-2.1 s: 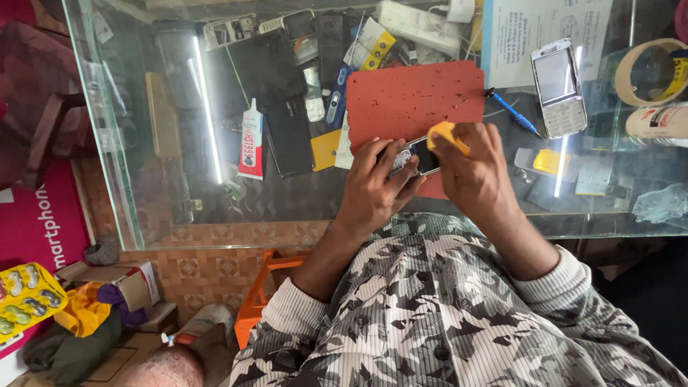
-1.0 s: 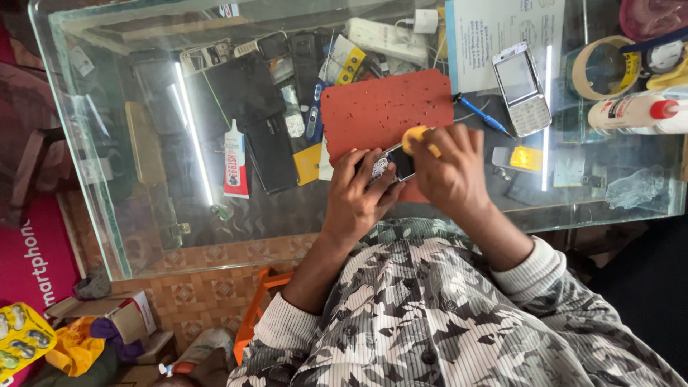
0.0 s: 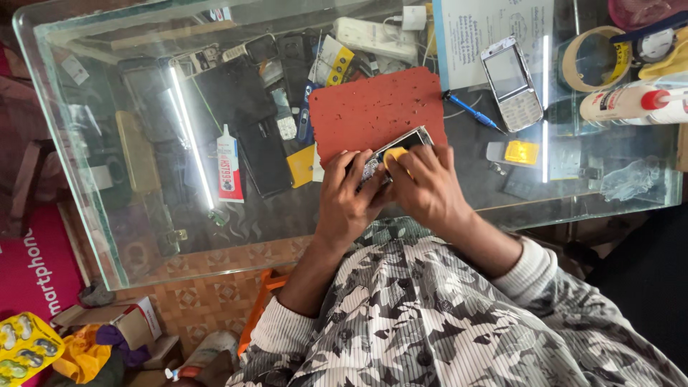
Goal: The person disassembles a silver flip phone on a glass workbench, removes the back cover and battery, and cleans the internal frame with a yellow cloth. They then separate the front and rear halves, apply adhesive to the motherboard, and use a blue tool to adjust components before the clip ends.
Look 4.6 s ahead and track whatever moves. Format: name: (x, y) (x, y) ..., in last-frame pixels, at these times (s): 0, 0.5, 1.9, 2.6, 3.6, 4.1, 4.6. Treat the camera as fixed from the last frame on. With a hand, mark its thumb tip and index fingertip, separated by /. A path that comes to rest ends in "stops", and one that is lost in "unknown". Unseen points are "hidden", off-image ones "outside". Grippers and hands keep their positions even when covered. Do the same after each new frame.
yellow cloth: (396, 158) (414, 137) (416, 137) (413, 136) (409, 146) (408, 153) (479, 141)
white keypad membrane: (370, 169) (370, 169) (371, 169) (371, 169) (377, 180) (378, 177) (397, 180)
left hand: (390, 188)/(380, 166) (391, 185)/(381, 166) (392, 186)/(381, 166) (393, 186)/(381, 168) (392, 187)/(375, 162) (393, 191)/(379, 161) (412, 198)/(382, 170)
right hand: (393, 183)/(390, 157) (410, 156)/(406, 141) (407, 154)/(407, 139) (408, 161)/(406, 141) (405, 166)/(401, 149) (415, 175)/(402, 159) (480, 162)/(479, 139)

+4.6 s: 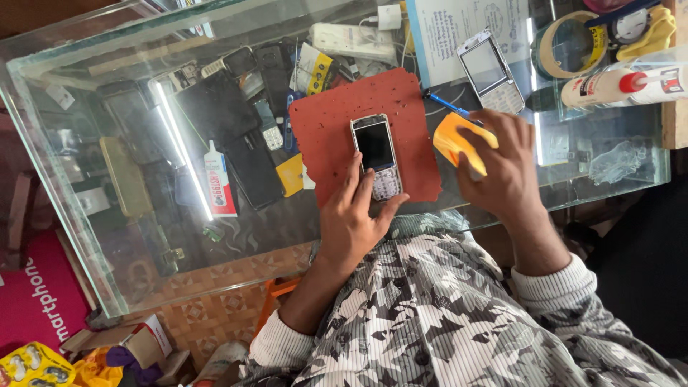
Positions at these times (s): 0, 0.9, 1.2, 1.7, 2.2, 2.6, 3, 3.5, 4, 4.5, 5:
phone circuit board with screen: (376, 157) (369, 166) (361, 170) stops
yellow cloth: (460, 140) (457, 145) (457, 145) (457, 145) (483, 129) (489, 128) stops
white keypad membrane: (385, 183) (380, 156) (382, 156) (425, 138) (456, 151) (446, 152) (452, 142) (455, 135) stops
red and white glue tube: (219, 182) (219, 182) (219, 182) (219, 182) (220, 181) (229, 240) (252, 376) (362, 268) (432, 228) (430, 223) (419, 214)
left hand: (403, 197)/(371, 173) (388, 187)/(358, 141) (336, 250)/(326, 245) (245, 232)/(226, 228) (242, 186)/(210, 179) (248, 243)/(248, 247) (282, 375)/(285, 344) (396, 288)/(402, 235) (367, 238)/(371, 227) (366, 227)/(359, 222) (366, 231)/(358, 218)
right hand: (468, 157)/(464, 134) (431, 196)/(427, 175) (382, 159)/(379, 133) (439, 140)/(445, 148) (472, 154)/(472, 155) (466, 157)/(457, 149) (471, 152)/(462, 135) (398, 269)/(393, 241) (458, 238)/(446, 219) (450, 245)/(436, 216) (454, 207)/(425, 194)

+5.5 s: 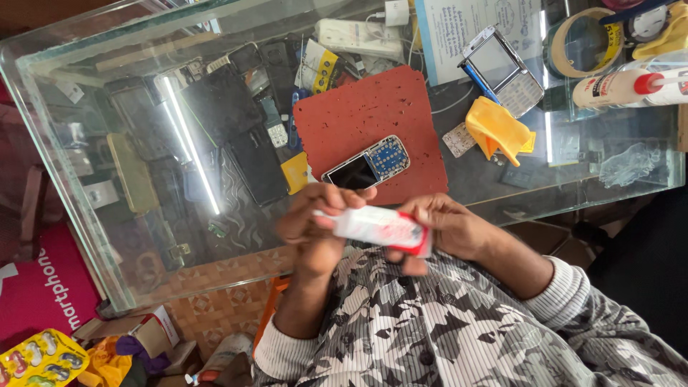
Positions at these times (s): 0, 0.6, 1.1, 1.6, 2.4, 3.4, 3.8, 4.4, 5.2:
phone circuit board with screen: (367, 168) (367, 168) (367, 168) (367, 168) (348, 175) (392, 169) (380, 169) (384, 183) (389, 183)
silver phone inner frame: hidden hidden hidden hidden hidden (388, 153) (378, 163) (380, 173) (376, 169)
yellow cloth: (499, 129) (520, 131) (539, 146) stops
silver phone front cover: (503, 72) (503, 72) (503, 72) (505, 66) (465, 117) (464, 125) stops
red and white glue tube: (382, 229) (218, 224) (236, 206) stops
blue screwdriver: (479, 82) (479, 82) (479, 82) (479, 82) (487, 96) (557, 62) stops
left hand: (320, 214)/(343, 213) (256, 147)/(250, 147) (299, 153)/(276, 136) (448, 199)/(445, 159) (419, 181)/(400, 146) (376, 185)/(357, 138) (358, 168)/(377, 137) (357, 173)/(383, 149) (357, 173)/(384, 161)
right hand: (420, 207)/(395, 219) (522, 134)/(526, 128) (507, 112)/(516, 98) (519, 92)/(536, 73) (476, 135)/(488, 110) (408, 178)/(405, 151) (389, 193)/(412, 159) (395, 194)/(410, 141) (396, 207)/(416, 136)

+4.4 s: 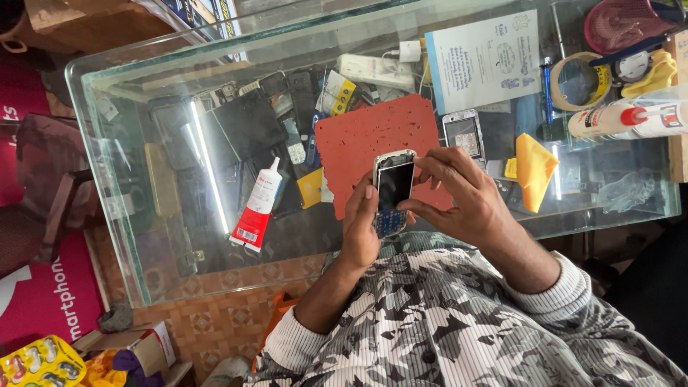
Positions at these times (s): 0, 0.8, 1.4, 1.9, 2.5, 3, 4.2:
phone circuit board with screen: (393, 193) (397, 195) (436, 184) (439, 179) (426, 211) (425, 202) (431, 186)
silver phone inner frame: (389, 187) (385, 184) (369, 179) (346, 163) (286, 172) stops
left hand: (368, 187)/(393, 167) (368, 187)/(393, 178) (348, 166)/(369, 152) (359, 173)/(349, 150) (408, 209)/(432, 198) (406, 206)/(419, 185) (331, 180)/(316, 163)
right hand: (402, 208)/(418, 159) (403, 221)/(424, 155) (448, 177)/(450, 153) (419, 217)/(424, 219) (475, 222)/(492, 189) (459, 182)/(460, 173) (464, 169)/(465, 159)

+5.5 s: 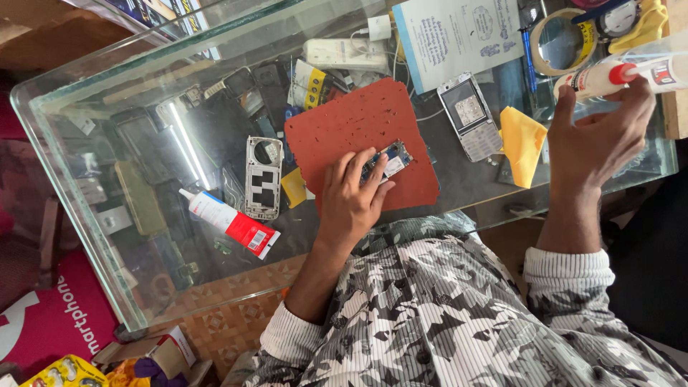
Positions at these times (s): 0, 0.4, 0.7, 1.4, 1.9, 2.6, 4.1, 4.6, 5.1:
phone circuit board with screen: (385, 164) (363, 143) (382, 163) stops
white squeeze bottle with red cap: (595, 81) (596, 91) (497, 148) (448, 178) (456, 181) (442, 174) (580, 87) stops
left hand: (389, 183)/(385, 158) (354, 150)/(351, 138) (382, 182)/(376, 172) (388, 185)/(388, 165) stops
right hand: (574, 104)/(625, 88) (583, 102)/(625, 85) (488, 154)/(501, 122) (441, 190)/(445, 156) (448, 193)/(452, 160) (434, 183)/(440, 150) (663, 88)/(687, 68) (678, 36)/(678, 17) (646, 49)/(637, 29)

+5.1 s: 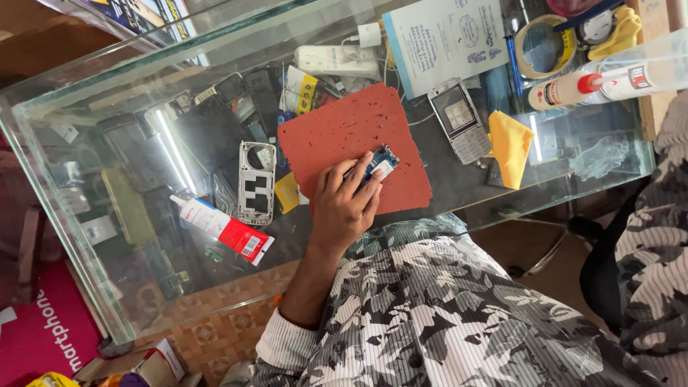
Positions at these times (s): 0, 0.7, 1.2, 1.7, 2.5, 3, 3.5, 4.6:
blue-handled precision tool: hidden (393, 167) (403, 170) (414, 172) (432, 176) (408, 180) stops
right hand: (622, 55)/(614, 37) (406, 179)/(398, 161) (402, 181)/(394, 156) (401, 182)/(389, 152) (415, 171)/(410, 158) (389, 177)/(395, 165) stops

